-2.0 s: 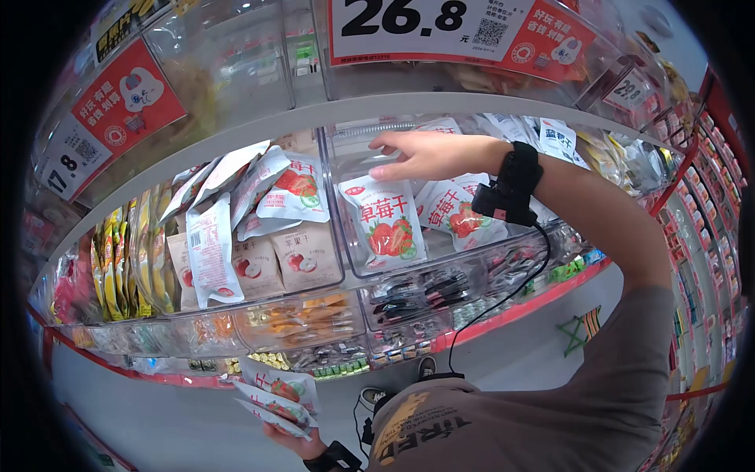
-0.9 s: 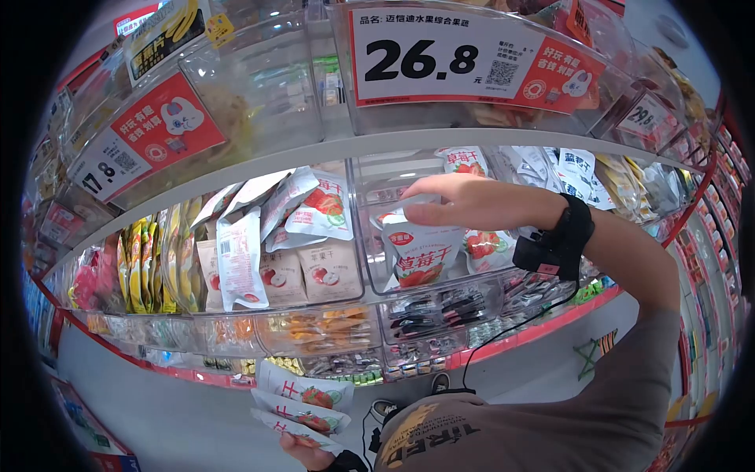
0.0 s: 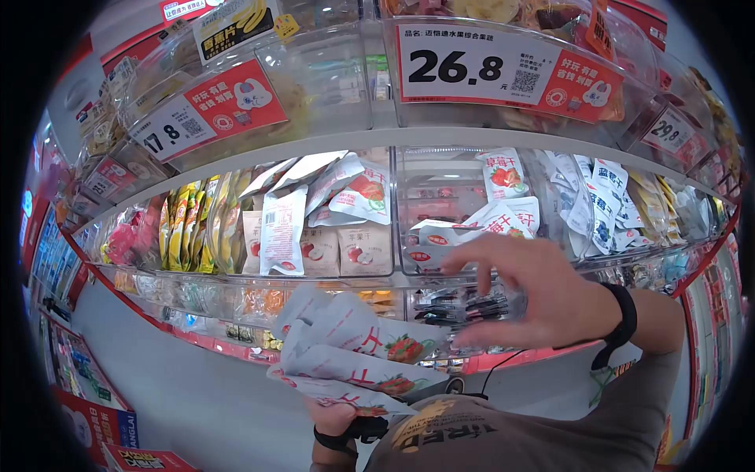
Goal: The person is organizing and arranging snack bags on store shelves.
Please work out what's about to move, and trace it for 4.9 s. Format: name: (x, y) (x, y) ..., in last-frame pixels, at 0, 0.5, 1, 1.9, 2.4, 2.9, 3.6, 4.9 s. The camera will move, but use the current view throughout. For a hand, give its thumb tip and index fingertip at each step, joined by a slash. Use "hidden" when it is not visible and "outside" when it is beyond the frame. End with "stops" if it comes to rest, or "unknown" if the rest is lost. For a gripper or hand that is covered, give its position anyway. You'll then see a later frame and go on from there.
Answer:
bunch of dried strawberry bags: (357, 354) (591, 283) (537, 200) (444, 185) (441, 188) (438, 196) (430, 192) (437, 199)
white dried strawberry bag: (501, 224) (501, 224) (501, 224) (501, 224) (501, 224) (501, 224) (501, 224) (514, 239)
left hand: (335, 408)/(326, 353) (553, 309)/(588, 201) (516, 239)/(532, 162) (435, 203)/(431, 142) (430, 225)/(437, 149) (420, 193)/(438, 146) (450, 160)/(436, 153) (457, 167)/(431, 164)
right hand: (468, 342)/(451, 255) (562, 293)/(559, 226) (524, 229)/(529, 198) (459, 222)/(435, 197) (469, 216)/(448, 189) (477, 198)/(452, 173) (458, 196)/(452, 174) (497, 237)/(489, 208)

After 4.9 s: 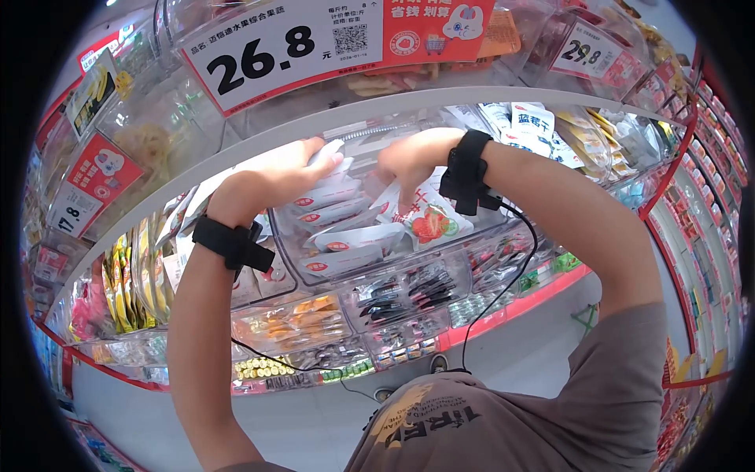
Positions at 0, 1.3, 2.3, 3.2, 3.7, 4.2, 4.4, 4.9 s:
white dried strawberry bag: (429, 215) (441, 205) (423, 216) (432, 194) hidden hidden hidden hidden
right hand: (411, 216)/(399, 187) (436, 165)/(424, 158) (391, 212)/(396, 185) (441, 197)/(426, 160) (330, 137)/(340, 135) (344, 143)/(348, 136) (340, 150)/(345, 143) (344, 145)/(341, 134)

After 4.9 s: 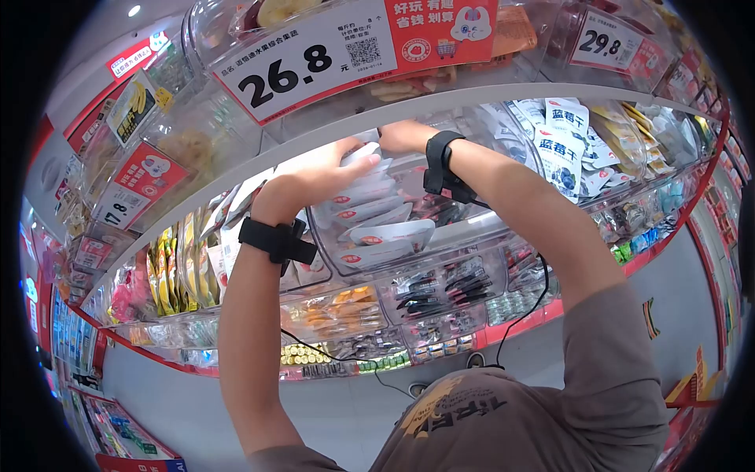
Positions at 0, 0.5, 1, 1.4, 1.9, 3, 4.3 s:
white dried strawberry bag: hidden hidden hidden hidden hidden (450, 265) (534, 203)
white dried strawberry bag: hidden hidden hidden hidden hidden (424, 208) (507, 167)
left hand: (373, 156)/(357, 149) (240, 234)/(247, 207) (227, 247)/(202, 205) (230, 226)/(211, 189) (216, 216)/(206, 195) (425, 318)/(376, 216) (194, 366)/(72, 252)
right hand: (381, 144)/(378, 132) (383, 127)/(382, 121) (384, 125)/(384, 126) (393, 111)/(393, 107) (407, 133)/(409, 126) (481, 279)/(464, 133) (552, 205)/(566, 142)

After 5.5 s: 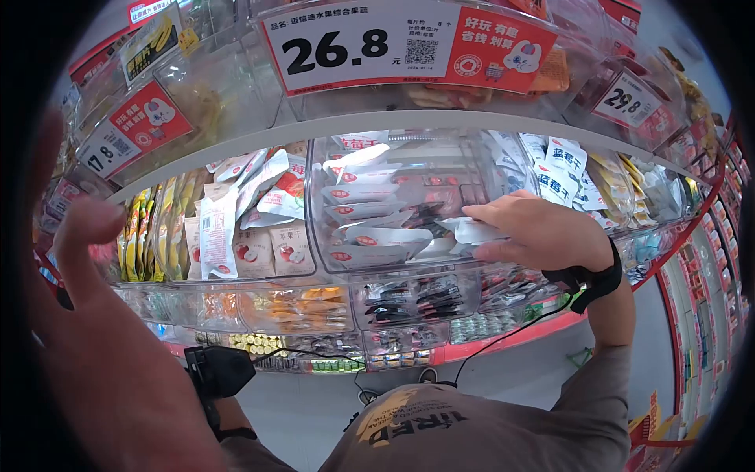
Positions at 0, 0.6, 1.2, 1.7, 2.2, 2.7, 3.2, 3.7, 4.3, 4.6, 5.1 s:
white dried strawberry bag: (218, 234) (216, 227) (360, 317) (517, 242) (488, 196) (469, 206) (473, 206) (480, 209) stops
white dried strawberry bag: (284, 191) (284, 191) (284, 191) (284, 191) (284, 191) (291, 191) (284, 187) (256, 263) (440, 275) (461, 171) (460, 191)
right hand: (486, 255)/(478, 218) (474, 260)/(468, 215) (435, 379)/(397, 378) (521, 256)/(525, 216) (507, 204)/(495, 177) (503, 209)/(502, 209) (511, 212)/(483, 196) (538, 209)/(523, 192) (492, 292)/(479, 255) (491, 188)/(490, 166) (466, 204)/(463, 186)

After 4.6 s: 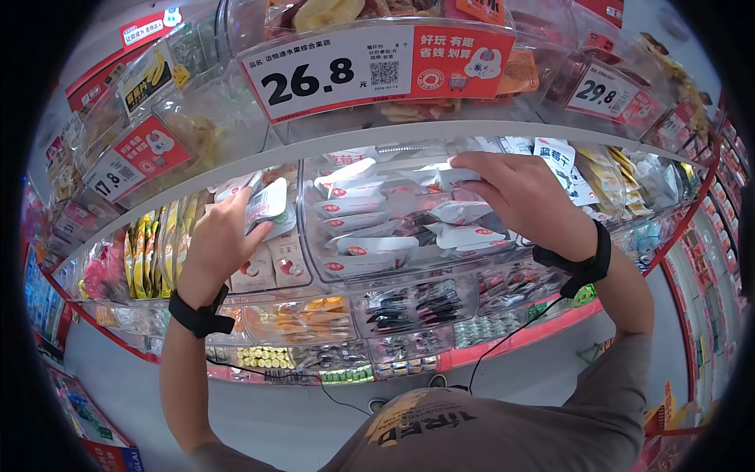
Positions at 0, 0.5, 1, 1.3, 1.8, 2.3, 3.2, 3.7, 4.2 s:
white dried strawberry bag: (439, 179) (445, 197) (445, 201) hidden hidden hidden (455, 202) stops
white dried strawberry bag: (267, 203) (265, 200) (253, 238) (273, 230) (407, 187) (404, 202) (442, 181) (444, 182) hidden
white dried strawberry bag: (281, 222) (281, 222) hidden hidden hidden hidden (269, 211) (269, 253) (408, 251)
left hand: (262, 229)/(246, 194) (244, 216)/(251, 193) (228, 260)/(230, 239) (250, 258)/(254, 211) (330, 259)/(319, 204) (355, 227)/(360, 205) (264, 230)/(256, 209) (256, 277)/(254, 233) (328, 284)/(363, 251)
right hand: (470, 193)/(466, 171) (452, 210)/(449, 193) (443, 211)/(456, 198) (420, 191)/(422, 160) (451, 212)/(457, 159) (449, 213)/(433, 192) (471, 191)/(441, 171) (473, 188)/(447, 173) (423, 255)/(409, 225)

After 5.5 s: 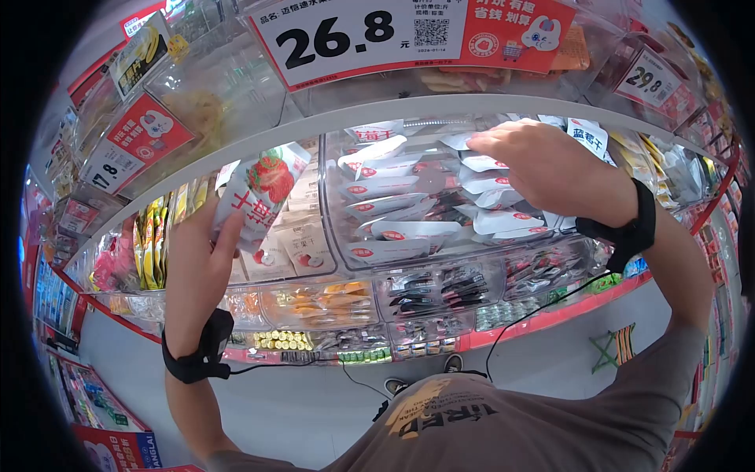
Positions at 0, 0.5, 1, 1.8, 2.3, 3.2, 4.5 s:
white dried strawberry bag: (262, 195) (416, 290) (481, 134) (459, 132) (434, 149) stops
small bunch of dried strawberry bags: (246, 172) (246, 172) (265, 165) (257, 172) (252, 177) (423, 286) (540, 179)
left hand: (240, 216)/(234, 219) (389, 366)/(379, 336) (266, 187)/(250, 152) (244, 157)/(243, 153) (231, 189)/(223, 168) (393, 285)/(424, 235) (520, 216)/(525, 164)
right hand: (512, 170)/(494, 153) (455, 318)/(434, 296) (518, 149)/(499, 122) (497, 129)/(488, 117) (505, 139)/(482, 125) (458, 253)/(473, 181) (627, 268)/(633, 276)

